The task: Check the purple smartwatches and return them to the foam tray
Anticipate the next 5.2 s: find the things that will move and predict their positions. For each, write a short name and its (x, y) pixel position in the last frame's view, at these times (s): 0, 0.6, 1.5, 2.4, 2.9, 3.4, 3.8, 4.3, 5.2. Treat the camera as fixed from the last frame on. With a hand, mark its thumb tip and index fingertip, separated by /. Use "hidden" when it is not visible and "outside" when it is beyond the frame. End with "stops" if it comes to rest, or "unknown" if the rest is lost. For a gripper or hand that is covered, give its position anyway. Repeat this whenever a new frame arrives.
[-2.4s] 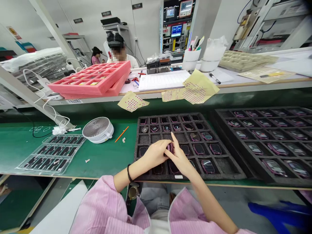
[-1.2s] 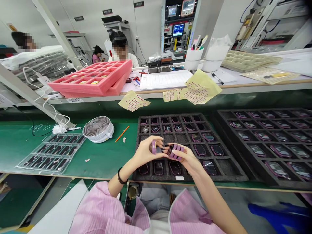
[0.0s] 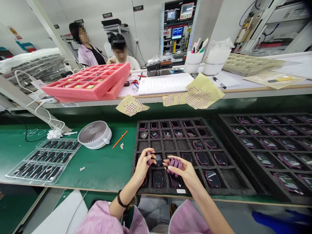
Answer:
stack of purple smartwatches: (175, 164) (175, 165) (176, 164) (175, 147) (174, 152) (171, 140) hidden hidden hidden
purple smartwatch: (149, 157) (149, 158) (147, 150) (145, 144) hidden hidden hidden hidden (144, 147)
left hand: (151, 156)/(153, 151) (152, 156)/(154, 151) (149, 149)/(150, 145) (147, 144)/(150, 140) (174, 161)/(177, 143) (169, 146)/(170, 136) (160, 150)/(161, 139) (172, 147)/(172, 142) (122, 147)/(120, 147)
right hand: (169, 168)/(168, 157) (169, 168)/(168, 158) (170, 167)/(169, 156) (170, 152)/(169, 142) (170, 152)/(165, 146) (176, 133)/(173, 137) (192, 137)/(191, 135) (208, 137)/(210, 134) (190, 140)/(198, 146)

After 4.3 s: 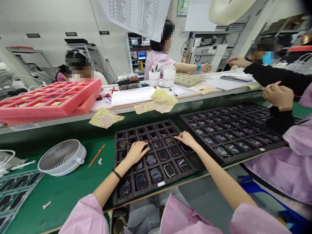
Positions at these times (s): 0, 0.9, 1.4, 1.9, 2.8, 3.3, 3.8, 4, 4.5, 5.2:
pair of purple smartwatches: hidden hidden (166, 143) (160, 142) (147, 154) (149, 154) (143, 157) (139, 157) stops
left hand: (149, 149)/(150, 146) (100, 163)/(98, 164) (101, 160)/(102, 159) (126, 154)/(126, 153) (140, 158)/(141, 152) (140, 161)/(142, 152) (137, 166)/(140, 158) (116, 163)/(117, 157) (102, 165)/(102, 165) (133, 157)/(133, 153)
right hand: (176, 135)/(177, 132) (164, 141)/(171, 144) (161, 142)/(166, 141) (159, 138)/(157, 138) (146, 157)/(150, 145) (148, 156)/(153, 145) (141, 158)/(143, 150) (137, 157)/(138, 149) stops

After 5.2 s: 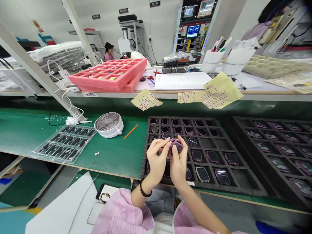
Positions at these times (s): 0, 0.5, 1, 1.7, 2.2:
pair of purple smartwatches: (176, 146) (179, 144) (182, 144) (183, 149) (186, 160)
left hand: (170, 144)/(171, 140) (172, 145)/(173, 140) (173, 149)/(180, 141) (176, 153)/(185, 140) (188, 169)/(191, 148)
right hand: (174, 146)/(178, 138) (176, 145)/(180, 137) (180, 144)/(184, 136) (176, 148)/(185, 133) (184, 160)/(177, 152)

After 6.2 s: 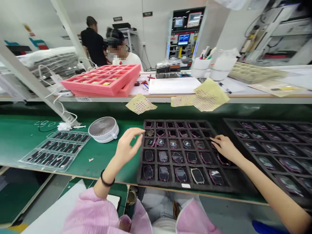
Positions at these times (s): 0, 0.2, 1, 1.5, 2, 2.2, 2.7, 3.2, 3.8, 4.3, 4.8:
orange pry stick: (128, 133) (129, 132) (135, 131) (146, 132) (147, 133) (147, 133) (147, 131) (147, 132) (147, 132) (147, 133) (129, 132)
right hand: (212, 141)/(208, 140) (189, 132)/(186, 130) (146, 125)/(148, 126) (149, 120)/(149, 122) (147, 120)/(153, 128) (148, 120)/(154, 128) (147, 120)/(152, 128) (147, 120)/(152, 128) (147, 121)/(152, 127) (145, 123)/(150, 131) (146, 120)/(148, 121)

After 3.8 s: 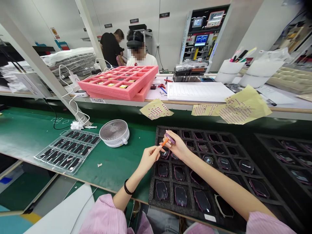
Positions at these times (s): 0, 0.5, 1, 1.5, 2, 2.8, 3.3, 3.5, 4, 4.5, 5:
orange pry stick: (164, 143) (164, 144) (143, 140) (143, 149) (162, 145) (165, 146) (165, 148) (159, 144) (144, 148) (145, 148) (174, 148)
purple smartwatch: (170, 138) (168, 141) (165, 129) (164, 132) stops
purple smartwatch: (176, 134) (176, 134) (176, 134) (175, 133) (168, 136) (168, 142) (168, 145) (168, 146) (175, 132) stops
purple smartwatch: (187, 135) (187, 135) (187, 135) (187, 135) (187, 135) (187, 135) (187, 135) (187, 135) (188, 134) (188, 133) (179, 145)
left hand: (162, 146)/(164, 153) (161, 147)/(163, 155) (148, 141)/(147, 150) (143, 152)/(142, 159) (160, 148)/(162, 154) (164, 148)/(165, 157) (164, 150)/(166, 160) (163, 146)/(163, 155) (146, 150)/(145, 157) (146, 149)/(146, 149) (173, 149)/(173, 161)
right hand: (166, 131)/(170, 137) (163, 133)/(168, 142) (161, 127)/(163, 128) (173, 131)/(177, 133) (168, 131)/(168, 130) (165, 134)/(169, 138) (164, 136)/(170, 145) (165, 138)/(169, 145) (173, 126)/(175, 129) (181, 132)/(187, 133) (173, 137)/(176, 141)

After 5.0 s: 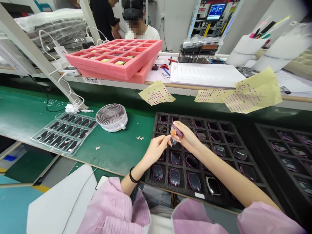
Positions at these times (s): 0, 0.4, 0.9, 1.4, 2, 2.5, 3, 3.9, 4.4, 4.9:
orange pry stick: (172, 135) (173, 135) (172, 135) (170, 136) (151, 132) (138, 135) (170, 134) (173, 133) (167, 133) (140, 131)
purple smartwatch: (177, 131) (178, 132) (178, 133) (175, 134) (182, 121) (187, 121) stops
purple smartwatch: (198, 124) (198, 124) (198, 124) (198, 124) (198, 124) (200, 122) (185, 124) (180, 130) (179, 134) (200, 120)
left hand: (171, 135)/(170, 147) (171, 137)/(171, 147) (171, 137)/(170, 147) (170, 139)/(169, 149) (157, 132)/(153, 140) (139, 137)/(138, 143) (169, 136)/(170, 142) (174, 134)/(174, 143) (175, 134)/(171, 142) (144, 132)/(139, 139)
right hand: (172, 123)/(175, 127) (173, 124)/(178, 130) (173, 124)/(176, 132) (170, 126)/(174, 135) (181, 117)/(182, 117) (195, 118)/(198, 121) (185, 120)/(182, 119) (176, 122)/(177, 127) (175, 127)/(177, 134) (196, 114)/(198, 117)

